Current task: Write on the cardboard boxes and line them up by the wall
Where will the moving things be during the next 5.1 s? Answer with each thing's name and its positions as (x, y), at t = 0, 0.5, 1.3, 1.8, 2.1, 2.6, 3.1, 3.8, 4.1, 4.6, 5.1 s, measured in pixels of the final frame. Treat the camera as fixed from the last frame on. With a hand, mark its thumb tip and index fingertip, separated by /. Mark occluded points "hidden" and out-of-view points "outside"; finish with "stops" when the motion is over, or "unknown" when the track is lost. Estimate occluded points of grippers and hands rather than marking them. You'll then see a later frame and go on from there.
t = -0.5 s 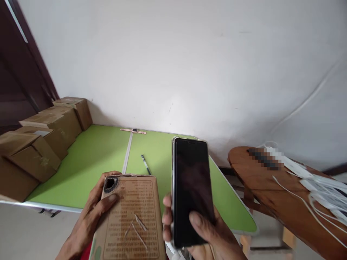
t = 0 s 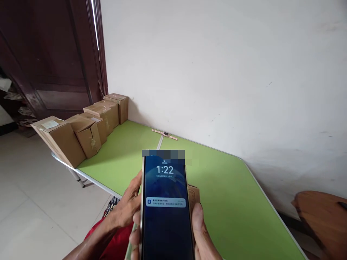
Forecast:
cardboard box with green and brown print: (192, 199) (167, 214) (224, 195) (177, 200) (173, 201) (260, 174) (309, 158) (270, 145) (248, 144) (250, 143) (258, 144)
smartphone in clear case: (165, 208) (214, 209) (217, 181) (210, 183) stops
left hand: (143, 210)/(152, 173) (156, 187)/(158, 178) (158, 183)/(156, 173) (157, 186)/(160, 178) (158, 187)/(160, 177) unknown
right hand: (196, 198)/(154, 184) (267, 208)/(205, 200) (222, 178)/(220, 181) (212, 182)/(216, 184) (208, 183)/(212, 185) unknown

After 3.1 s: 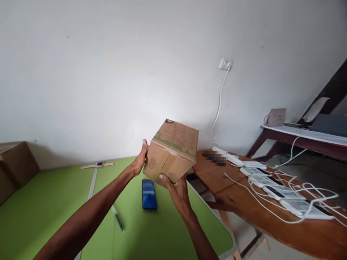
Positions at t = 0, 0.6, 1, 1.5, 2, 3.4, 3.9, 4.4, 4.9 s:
cardboard box with green and brown print: (171, 152) (164, 144) (156, 148) (157, 148) (163, 145) hidden (156, 150) stops
left hand: (144, 140)/(160, 145) (164, 133)/(164, 137) (162, 131)/(161, 130) (155, 153)/(143, 147) (157, 146)/(153, 147) unknown
right hand: (161, 174)/(176, 160) (176, 139)/(171, 147) (163, 141)/(168, 142) (160, 155)/(167, 151) (161, 154)/(169, 151) outside outside/(77, 235) (85, 233)/(81, 229) (92, 243)/(48, 239)

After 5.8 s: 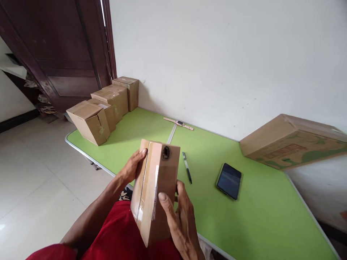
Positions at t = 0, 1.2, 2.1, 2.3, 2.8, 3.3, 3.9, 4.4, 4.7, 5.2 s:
narrow cardboard box with white label: (155, 189) (163, 200) (160, 203) (160, 208) (158, 209) (158, 209) (156, 205) (157, 203) (157, 204) (157, 201)
black and clear pen: (187, 168) (187, 168) (222, 169) (219, 185) (204, 184) (212, 182) (215, 153) (186, 160) (186, 167) (186, 167)
left hand: (147, 151)/(156, 152) (166, 166)/(168, 162) (167, 181)/(165, 156) (168, 184)/(166, 156) (167, 185)/(166, 157) (166, 184)/(165, 156) (161, 178)/(159, 155) (162, 176)/(160, 154) stops
right hand: (163, 187)/(167, 178) (169, 167)/(172, 163) (202, 160)/(196, 166) (193, 170)/(189, 168) (175, 173)/(175, 172) (183, 172)/(182, 175) (192, 152)/(192, 159) (178, 164)/(180, 162) (186, 168)/(191, 167) (220, 179)/(229, 183)

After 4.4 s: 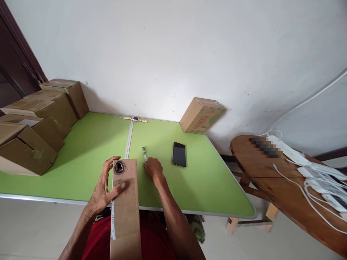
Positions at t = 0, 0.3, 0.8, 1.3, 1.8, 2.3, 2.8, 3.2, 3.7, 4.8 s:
narrow cardboard box with white label: (125, 209) (125, 211) (125, 207) (127, 204) (125, 216) (123, 229) (127, 209) (127, 208) (126, 210) (124, 210)
smartphone in clear case: (179, 154) (179, 154) (179, 153) (173, 158) (131, 178) (132, 173) (163, 149) (163, 152) stops
right hand: (142, 158)/(144, 155) (149, 159)/(152, 157) (174, 157)/(180, 157) (168, 165)/(166, 164) (149, 170)/(120, 184) (146, 168)/(123, 180) (171, 145)/(163, 151) (168, 146)/(161, 151) (163, 154)/(165, 157) (140, 175)/(139, 165)

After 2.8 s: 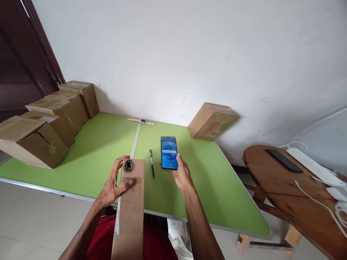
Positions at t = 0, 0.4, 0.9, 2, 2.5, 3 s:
narrow cardboard box with white label: (130, 209) (130, 207) (129, 210) (126, 210) (186, 194) (295, 165)
smartphone in clear case: (169, 153) (169, 157) (169, 158) (171, 161) stops
left hand: (132, 178)/(129, 159) (133, 178)/(129, 158) (132, 178)/(129, 158) (115, 172)/(122, 156) unknown
right hand: (178, 150)/(169, 155) (175, 151)/(167, 155) (169, 158)/(171, 162) (145, 177)/(144, 168) (141, 198)/(147, 160) (214, 172)/(236, 176)

